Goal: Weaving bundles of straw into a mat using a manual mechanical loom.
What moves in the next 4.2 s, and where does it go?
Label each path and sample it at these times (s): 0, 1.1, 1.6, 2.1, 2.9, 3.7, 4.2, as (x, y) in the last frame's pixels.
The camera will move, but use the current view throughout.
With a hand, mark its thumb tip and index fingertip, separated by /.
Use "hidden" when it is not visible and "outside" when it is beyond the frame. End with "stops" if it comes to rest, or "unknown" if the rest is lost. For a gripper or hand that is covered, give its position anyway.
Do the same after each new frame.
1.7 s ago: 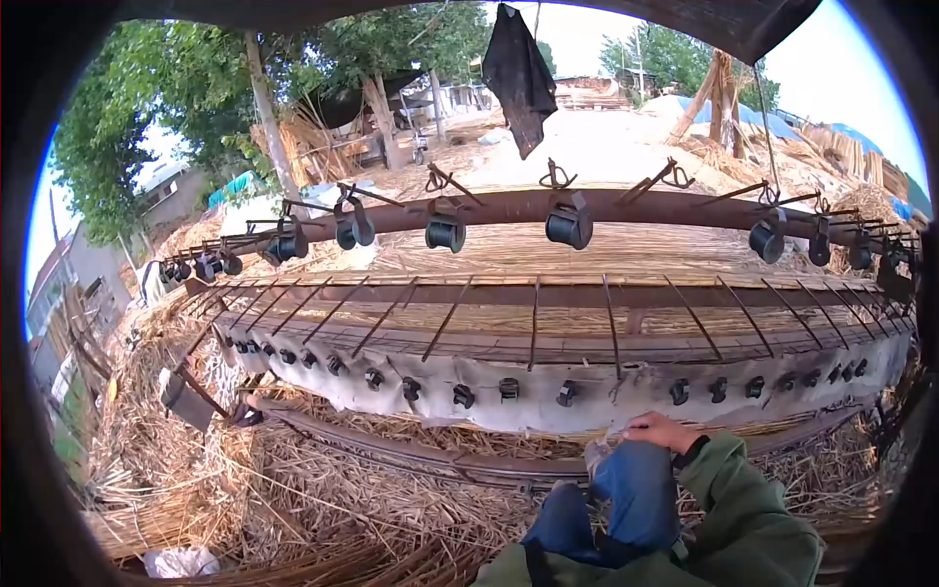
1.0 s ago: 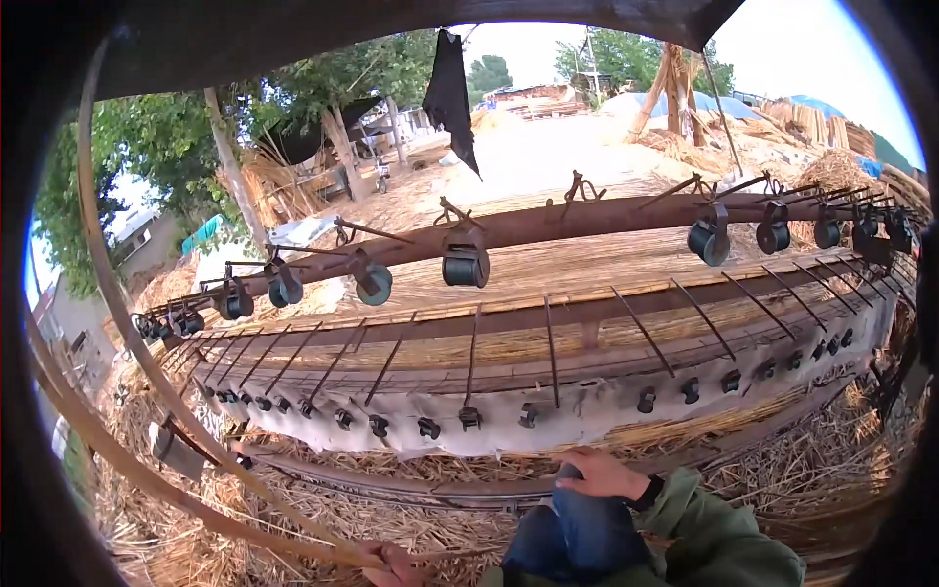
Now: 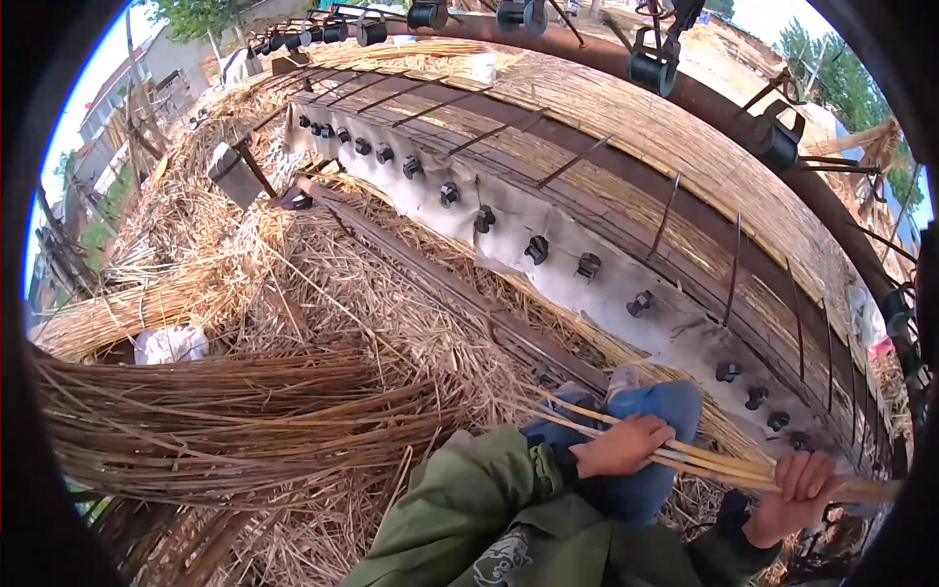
long pale reed stalk: (734, 473) (575, 354) (587, 369) (574, 341) (557, 289) (570, 292) (537, 266)
thin reed stalk: (704, 459) (519, 330) (513, 314) (508, 289) (489, 219) (486, 207) (474, 192)
long golden reed stalk: (748, 483) (620, 400) (618, 424) (631, 455) (631, 421) (652, 459) (638, 472)
left hand: (652, 453)/(668, 433) (522, 327)/(535, 298) (586, 363)/(594, 354) (553, 306)/(558, 310) (540, 253)/(551, 262) (554, 252)/(574, 276) (521, 213)/(529, 226)
right hand: (846, 472)/(811, 492) (795, 496)/(781, 501) (737, 454)/(723, 454) (736, 450)/(718, 457) (676, 410)/(659, 400) (735, 460)/(723, 445) (675, 467)/(671, 449)

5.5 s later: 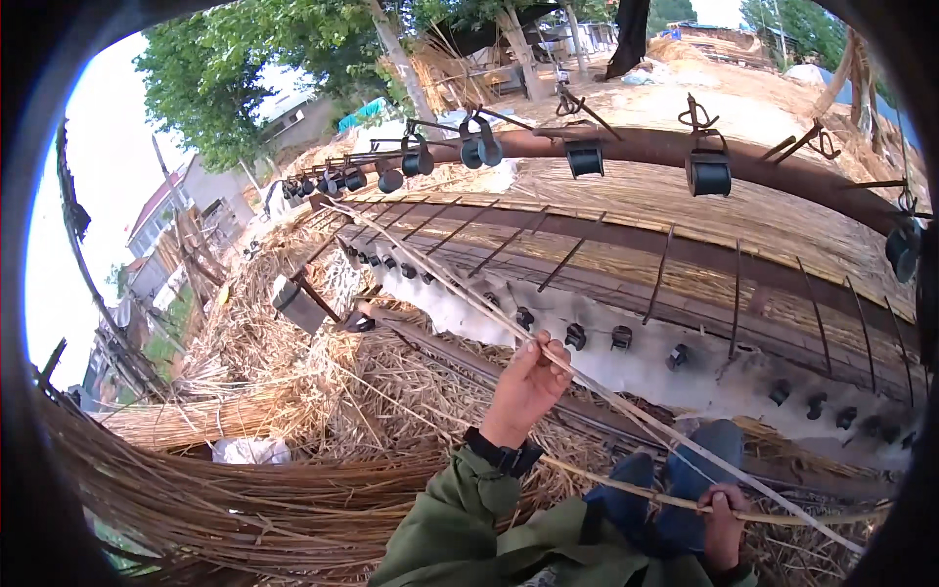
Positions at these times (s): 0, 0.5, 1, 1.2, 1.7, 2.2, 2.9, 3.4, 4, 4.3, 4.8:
long pale reed stalk: (565, 367) (658, 307) (624, 293) (600, 288) (608, 333) (619, 278) (655, 248) stops
thin reed stalk: (506, 326) (632, 272) (587, 250) (544, 249) (560, 283) (599, 252) (609, 265) (576, 253) (610, 241) (610, 229) (612, 231)
long golden reed stalk: (682, 503) (742, 519) (704, 521) (690, 514) (698, 513) (715, 520) (695, 524) (699, 517) (698, 522) (693, 527) (744, 522)
left hand: (533, 341)/(547, 338) (606, 258)/(614, 260) (620, 271)/(625, 274) (617, 278)/(623, 288) (613, 324)/(623, 308) (607, 246)/(611, 252) (626, 281)/(625, 292) (627, 266)/(631, 272) (649, 249)/(651, 260) (650, 262)/(635, 237) (653, 421)/(653, 415)
right hand: (722, 494)/(716, 492) (712, 496)/(703, 489) (734, 495)/(727, 494) (735, 493)/(728, 493) (737, 491)/(731, 491) (731, 494)/(726, 490) (736, 496)/(730, 496) (740, 497)/(737, 495) (741, 499)/(735, 499) (732, 497)/(725, 496) (727, 491)/(710, 488)

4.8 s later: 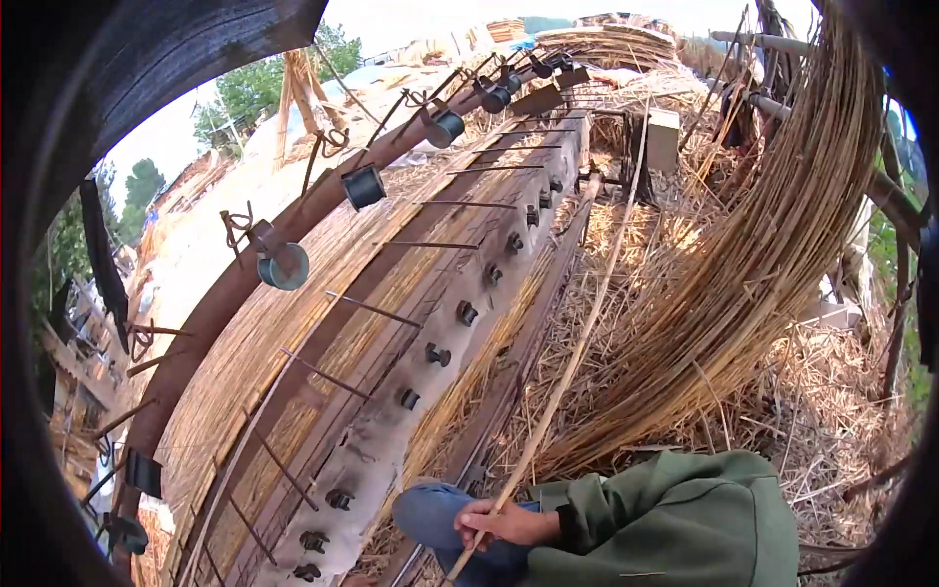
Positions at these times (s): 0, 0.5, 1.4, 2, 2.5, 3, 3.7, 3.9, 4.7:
long golden reed stalk: (521, 470) (510, 528) (452, 562) (429, 575) outside (358, 563) (311, 358) (334, 311) (334, 311)
left hand: outside/(365, 579) (500, 578)/(497, 564) (442, 573)/(451, 557) outside outside outside/(331, 585) (223, 482)/(230, 476) (272, 504)/(261, 483) (428, 523)/(421, 511)
right hand: (467, 516)/(461, 528) (491, 523)/(484, 530) (492, 486)/(493, 497) (508, 408)/(489, 406) (443, 475)/(433, 479) (473, 462)/(464, 465) (498, 507)/(488, 512) (510, 483)/(503, 490) (741, 359)/(731, 367)

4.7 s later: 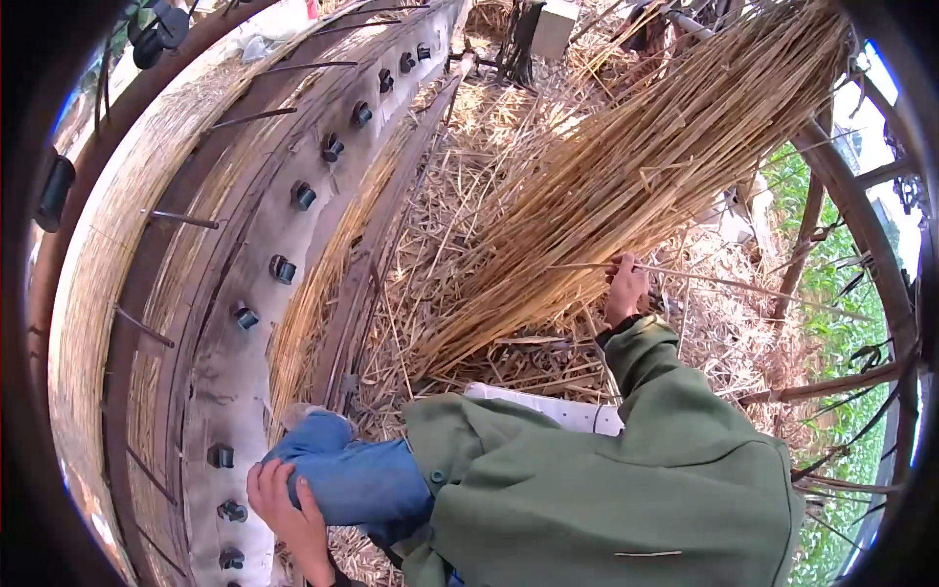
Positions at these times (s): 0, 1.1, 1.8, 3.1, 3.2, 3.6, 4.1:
short thin reed stalk: (682, 274) (60, 202) hidden (65, 254) stops
thick tan reed stalk: hidden hidden hidden (428, 112) (404, 74) hidden hidden
left hand: (300, 485)/(288, 472) (312, 481)/(295, 471) (299, 492)/(291, 485) (313, 454)/(221, 407) (308, 462)/(208, 395) (216, 576)/(235, 569) unknown
right hand: (631, 252)/(619, 259) (215, 133)/(220, 138) (445, 283)/(444, 292) (378, 352)/(382, 357) (365, 366)/(369, 367) (338, 464)/(329, 455) (334, 503)/(329, 489)

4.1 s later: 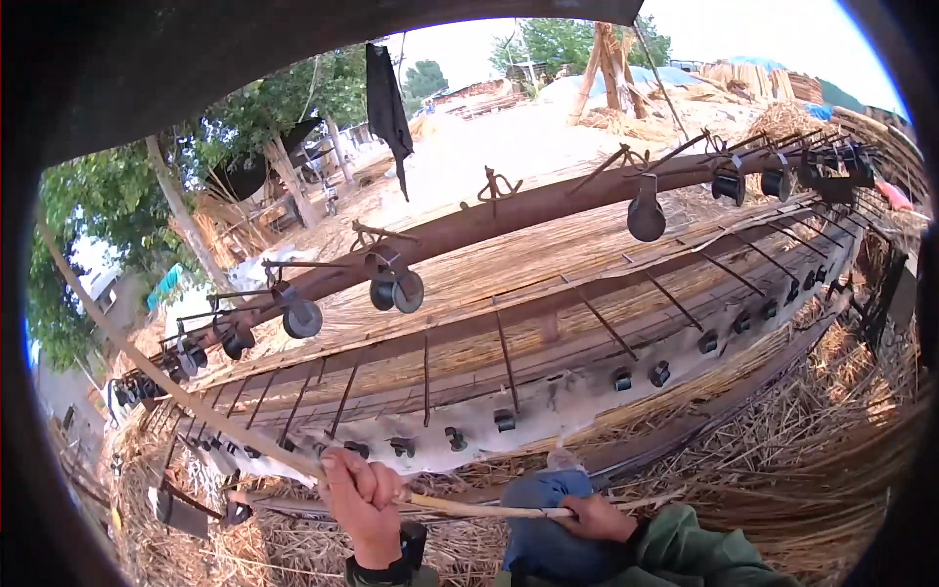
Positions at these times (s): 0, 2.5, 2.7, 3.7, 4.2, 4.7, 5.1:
thick tan reed stalk: (301, 465) (619, 485) (591, 475) (546, 400) (469, 468) (396, 339) (415, 330)
right hand: (557, 517)/(564, 509) (691, 445)/(697, 441) (645, 450)/(660, 447) (580, 422)/(593, 405) (606, 404)/(608, 383) (560, 284)/(551, 271) (550, 291)/(558, 290)

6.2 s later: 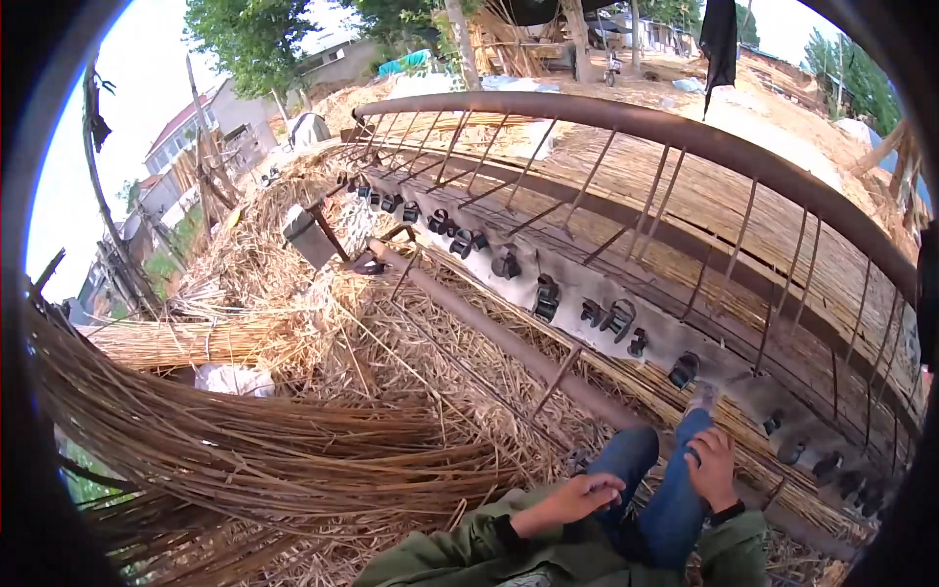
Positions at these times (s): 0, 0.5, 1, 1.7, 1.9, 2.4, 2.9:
left hand: (614, 492)/(623, 487) (607, 498)/(616, 493) (622, 502)/(624, 494) (611, 519)/(621, 513) (619, 523)/(629, 517) (605, 524)/(611, 520) (619, 524)/(631, 522)
right hand: (689, 458)/(694, 448) (687, 442)/(686, 436) (686, 440)/(689, 440) (730, 452)/(724, 447) (736, 465)/(720, 463) outside unknown

